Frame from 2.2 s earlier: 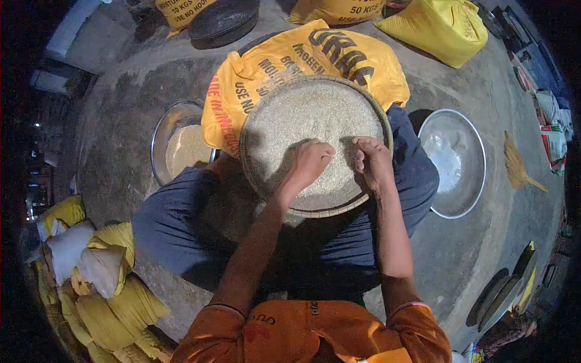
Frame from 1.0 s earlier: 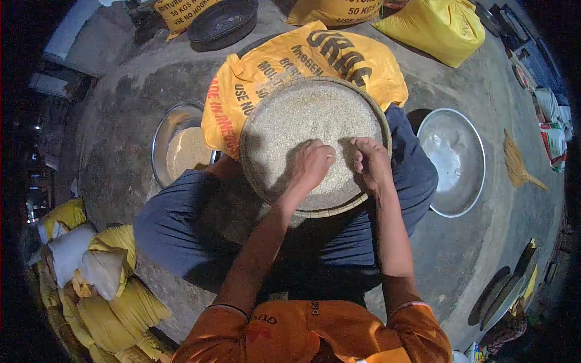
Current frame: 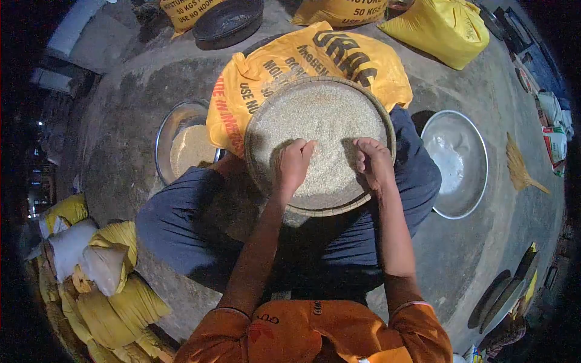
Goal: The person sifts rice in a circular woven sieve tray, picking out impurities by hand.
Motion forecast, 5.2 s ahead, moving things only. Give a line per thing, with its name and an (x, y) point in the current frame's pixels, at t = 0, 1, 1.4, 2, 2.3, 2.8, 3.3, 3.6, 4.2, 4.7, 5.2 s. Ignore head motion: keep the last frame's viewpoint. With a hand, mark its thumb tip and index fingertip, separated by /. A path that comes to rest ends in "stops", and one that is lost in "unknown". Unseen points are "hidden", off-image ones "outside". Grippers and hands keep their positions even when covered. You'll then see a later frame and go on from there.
left hand: (313, 144)/(306, 151) (342, 150)/(344, 149) (331, 131)/(329, 130) (314, 134)/(312, 131) (320, 137)/(322, 134) (327, 143)/(334, 141) (329, 144)/(333, 142) (329, 149)/(329, 144) (355, 155)/(355, 153) (323, 129)/(329, 129) (318, 135)/(320, 132)
right hand: (361, 142)/(355, 144) (355, 143)/(350, 148) (380, 139)/(376, 147) (374, 138)/(370, 145) (371, 138)/(366, 145) (370, 140)/(364, 146) (369, 139)/(364, 145) (367, 139)/(362, 145) (359, 140)/(353, 148) (368, 139)/(364, 147) (371, 139)/(366, 145)

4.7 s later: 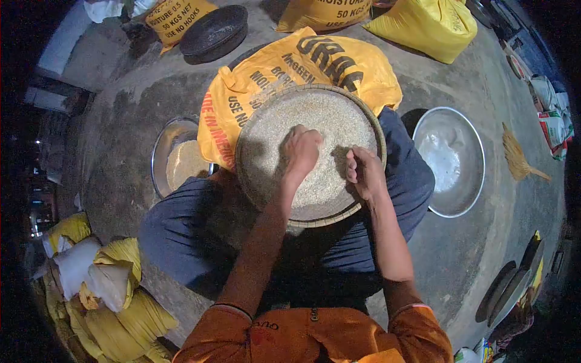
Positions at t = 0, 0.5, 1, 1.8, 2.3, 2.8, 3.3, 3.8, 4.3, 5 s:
left hand: (310, 140)/(317, 139) (305, 146)/(308, 143) (350, 132)/(352, 122) (314, 158)/(314, 156) (337, 152)/(338, 149) (332, 152)/(332, 152) (333, 153)/(332, 154) (313, 163)/(308, 163) (337, 157)/(335, 158) (330, 158)/(328, 156)
right hand: (356, 147)/(352, 156) (359, 146)/(354, 154) (391, 139)/(385, 147) (394, 139)/(388, 146) (395, 140)/(389, 147) (393, 140)/(386, 148) (393, 141)/(387, 148) (377, 143)/(372, 149) stops

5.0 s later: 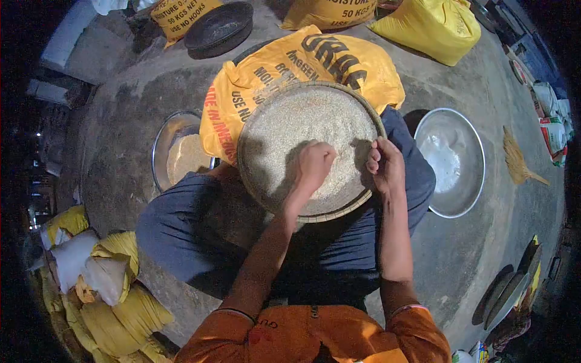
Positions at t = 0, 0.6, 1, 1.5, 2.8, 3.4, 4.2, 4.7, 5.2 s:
round woven sieve tray with rice: (311, 152) (311, 152) (311, 152) (311, 152) (311, 152) (311, 152) (309, 151) (309, 152) (301, 158)
left hand: (333, 153)/(330, 152) (329, 158)/(323, 157) (354, 178)/(350, 167) (317, 167)/(316, 162) (238, 191)/(241, 182) (228, 201)/(230, 184) (206, 164)/(203, 130) (204, 167)/(198, 134) (220, 179)/(216, 155)
right hand: (381, 140)/(375, 145) (380, 139)/(374, 145) (385, 139)/(379, 144) (395, 139)/(389, 143) (225, 1)/(227, 12) (339, 99)/(336, 101) (382, 176)/(384, 167) (378, 178)/(379, 174) (325, 148)/(324, 150)

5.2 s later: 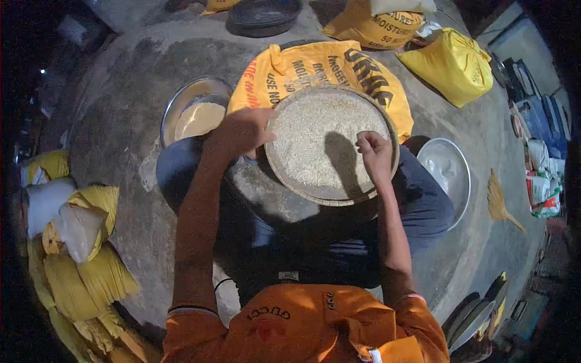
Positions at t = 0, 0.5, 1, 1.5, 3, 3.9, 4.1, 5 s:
left hand: (272, 137)/(272, 116) (284, 140)/(284, 135) (309, 139)/(310, 137) (310, 138)/(308, 139) (336, 152)/(339, 157) (311, 144)/(309, 141) (312, 147)/(310, 144) (314, 149)/(313, 146)
right hand: (362, 139)/(359, 141) (361, 154)/(360, 150) (349, 156)/(349, 154) (348, 155)/(348, 153) (343, 155)/(342, 150) (366, 145)/(364, 149) stops

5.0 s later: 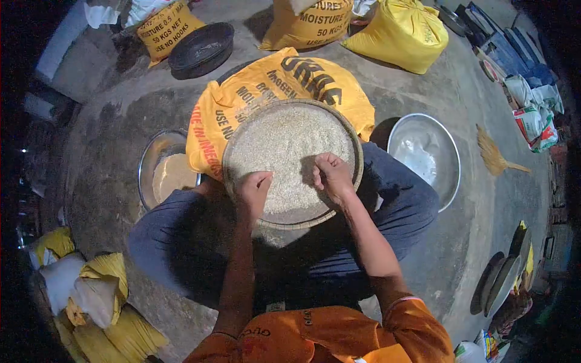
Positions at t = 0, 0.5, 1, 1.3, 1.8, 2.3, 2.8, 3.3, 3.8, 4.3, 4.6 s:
left hand: (268, 179)/(268, 175) (265, 178)/(264, 174) (249, 159)/(249, 159) (241, 162)/(240, 160) (247, 163)/(242, 155) (279, 171)/(280, 167) (269, 148)/(265, 142) (306, 155)/(300, 142) (321, 177)/(321, 177) (277, 148)/(277, 147) (282, 144)/(282, 139)
right hand: (318, 158)/(316, 162) (316, 161)/(317, 164) (331, 165)/(330, 160) (325, 165)/(323, 162) (323, 167)/(320, 164) (323, 166)/(320, 163) (319, 165)/(316, 163) (333, 157)/(330, 155) (342, 156)/(338, 152) (335, 159)/(334, 156) (333, 157)/(332, 155)

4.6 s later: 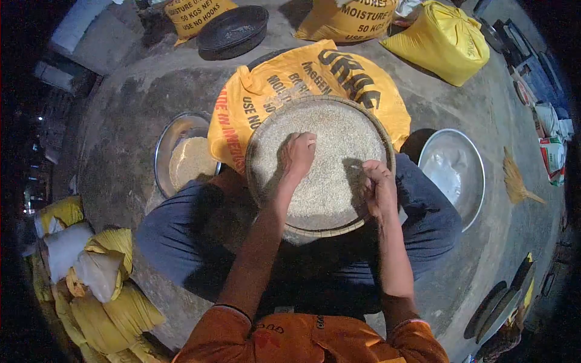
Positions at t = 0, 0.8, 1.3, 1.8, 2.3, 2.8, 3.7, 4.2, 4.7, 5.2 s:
left hand: (313, 144)/(313, 138) (297, 146)/(295, 146) (343, 185)/(341, 183) (360, 167)/(360, 162) (354, 144)/(352, 131) (367, 177)/(367, 172) (342, 188)/(327, 166) (340, 155)/(338, 142) (310, 172)/(309, 166) (315, 169)/(313, 159)
right hand: (367, 168)/(366, 166) (359, 171)/(358, 168) (348, 171)/(339, 178) (436, 165)/(427, 171) (431, 165)/(423, 170) (425, 163)/(418, 170) (404, 163)/(397, 170) (398, 163)/(391, 169) stops

